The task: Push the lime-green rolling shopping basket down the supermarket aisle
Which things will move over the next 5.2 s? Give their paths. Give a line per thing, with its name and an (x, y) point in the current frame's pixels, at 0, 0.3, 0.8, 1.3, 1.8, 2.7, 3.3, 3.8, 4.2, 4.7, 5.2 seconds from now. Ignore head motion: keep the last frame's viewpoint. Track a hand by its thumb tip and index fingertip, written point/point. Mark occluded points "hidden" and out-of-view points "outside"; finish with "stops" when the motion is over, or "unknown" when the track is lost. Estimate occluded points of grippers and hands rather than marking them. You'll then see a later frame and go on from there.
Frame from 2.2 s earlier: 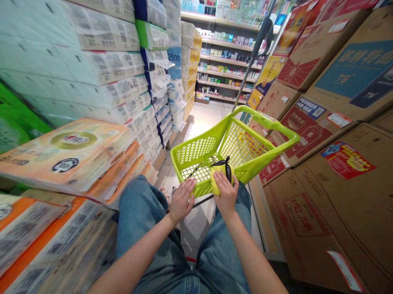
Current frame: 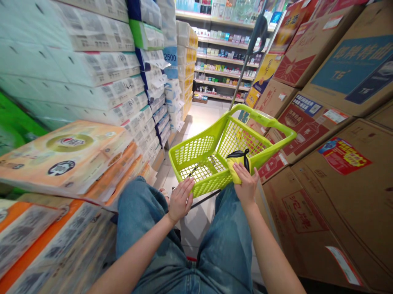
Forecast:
yellow cleaning cloth with black trim: (238, 166) (204, 181) (239, 165) (215, 177) (206, 180) (204, 180) (204, 183) (235, 168) (205, 182) (229, 172) (222, 174)
right hand: (239, 177)/(232, 165) (203, 195)/(195, 182) (237, 176)/(230, 165) (218, 188)/(209, 177) (204, 194)/(197, 180) (205, 194)/(196, 181) (200, 197)/(193, 182) (232, 179)/(225, 167) (205, 195)/(195, 184) (227, 185)/(221, 169) (225, 186)/(216, 173)

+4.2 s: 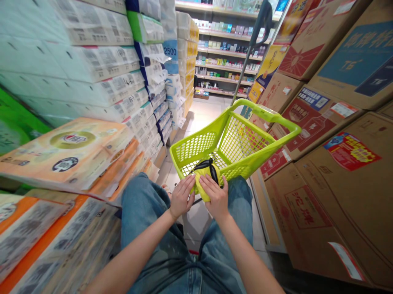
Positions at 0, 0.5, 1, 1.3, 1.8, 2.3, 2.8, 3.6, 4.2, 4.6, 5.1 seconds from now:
yellow cleaning cloth with black trim: (207, 178) (231, 168) (224, 171) (241, 162) (214, 174) (208, 177) (240, 161) (238, 163) (223, 170) (219, 173) (244, 161)
right hand: (206, 191)/(196, 180) (228, 181)/(223, 166) (227, 183)/(218, 170) (237, 175)/(231, 160) (219, 187)/(208, 175) (205, 189)/(198, 175) (240, 172)/(233, 160) (238, 176)/(230, 163) (228, 181)/(217, 169) (220, 188)/(210, 174) (244, 173)/(236, 160)

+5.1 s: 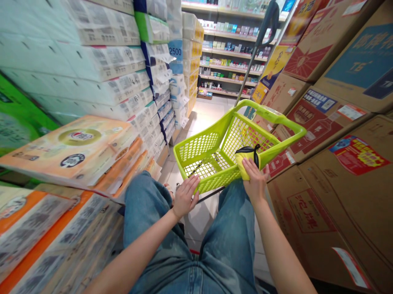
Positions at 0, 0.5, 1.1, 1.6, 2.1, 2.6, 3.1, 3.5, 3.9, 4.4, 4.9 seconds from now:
yellow cleaning cloth with black trim: (247, 162) (212, 178) (212, 179) (245, 163) (217, 175) (217, 175) (246, 163) (211, 178) (244, 164) (220, 174) (214, 179)
right hand: (247, 175)/(239, 161) (216, 191)/(205, 179) (211, 194)/(202, 179) (244, 175)/(239, 162) (221, 188)/(212, 176) (214, 190)/(207, 175) (244, 174)/(239, 162) (209, 192)/(200, 180) (241, 174)/(237, 163) (225, 185)/(216, 175) (214, 191)/(205, 180)

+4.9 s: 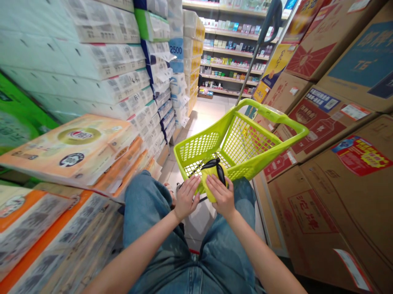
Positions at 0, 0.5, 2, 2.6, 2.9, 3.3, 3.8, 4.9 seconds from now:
yellow cleaning cloth with black trim: (214, 179) (245, 165) (240, 166) (237, 167) (221, 174) (228, 171) (212, 180) (239, 167)
right hand: (214, 192)/(205, 180) (241, 175)/(237, 164) (238, 177)/(233, 166) (238, 178)/(231, 167) (218, 187)/(212, 175) (232, 181)/(225, 170) (209, 193)/(201, 181) (239, 177)/(233, 166)

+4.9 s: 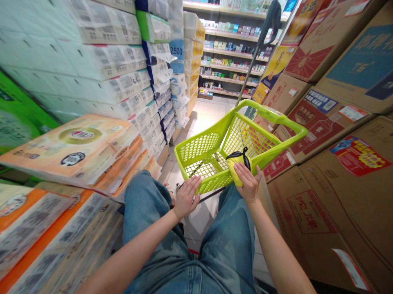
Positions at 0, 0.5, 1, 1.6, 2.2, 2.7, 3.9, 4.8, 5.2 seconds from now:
lime-green shopping cart: (230, 149) (230, 149) (230, 148) (230, 149) (230, 149) (230, 149) (231, 135) (211, 144) (202, 142)
yellow cleaning cloth with black trim: (239, 167) (219, 174) (215, 177) (231, 171) (242, 166) (223, 172) (220, 145) (199, 159) (236, 141)
left hand: (198, 193)/(202, 179) (197, 193)/(202, 179) (198, 193)/(202, 179) (198, 193)/(202, 180) (198, 193)/(202, 180) (197, 193)/(202, 180) (189, 150)/(190, 144) (190, 164)/(192, 149) (193, 166)/(197, 155)
right hand: (239, 177)/(233, 166) (223, 186)/(215, 176) (212, 191)/(204, 177) (228, 182)/(223, 170) (238, 177)/(233, 166) (225, 183)/(218, 173) (221, 150)/(214, 141) (194, 167)/(189, 154) (241, 153)/(230, 141)

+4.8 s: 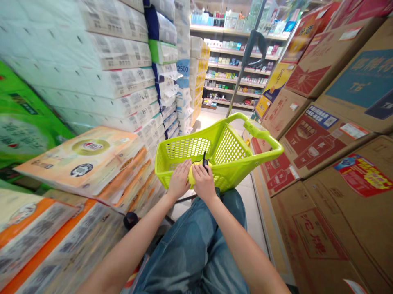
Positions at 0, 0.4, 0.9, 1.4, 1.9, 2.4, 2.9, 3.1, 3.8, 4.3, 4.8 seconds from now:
lime-green shopping cart: (212, 157) (202, 155) (195, 157) stops
yellow cleaning cloth with black trim: (199, 171) (236, 155) (206, 168) (242, 149) (215, 165) (209, 166) (237, 153) (215, 163) (222, 159) (233, 155) (203, 169)
left hand: (190, 176)/(193, 162) (193, 179)/(197, 168) (187, 182)/(191, 171) (185, 184)/(190, 173) stops
right hand: (195, 179)/(190, 166) (241, 167)/(230, 155) (206, 179)/(198, 165) (241, 163)/(236, 149) (222, 176)/(210, 164) (206, 179)/(198, 165) (237, 167)/(230, 153) (214, 178)/(206, 163) (220, 174)/(212, 159) (236, 169)/(225, 156) (203, 183)/(193, 170)

